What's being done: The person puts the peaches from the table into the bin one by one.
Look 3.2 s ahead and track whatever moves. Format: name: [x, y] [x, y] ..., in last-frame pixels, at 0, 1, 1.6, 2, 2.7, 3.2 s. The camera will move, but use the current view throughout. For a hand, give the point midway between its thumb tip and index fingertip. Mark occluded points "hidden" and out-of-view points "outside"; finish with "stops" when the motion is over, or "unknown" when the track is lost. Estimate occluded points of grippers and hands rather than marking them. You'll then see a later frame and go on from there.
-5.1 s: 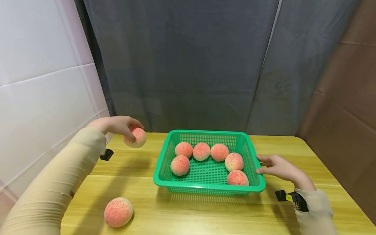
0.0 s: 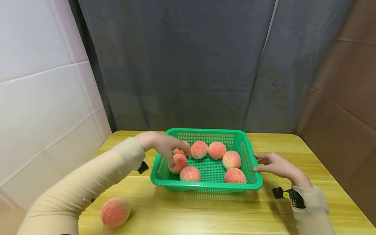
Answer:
pink peach: [116, 212] [117, 213] [117, 213] [116, 211] [117, 176] hidden
left hand: [175, 163] [114, 213] [113, 214] [113, 210] [116, 178] unknown

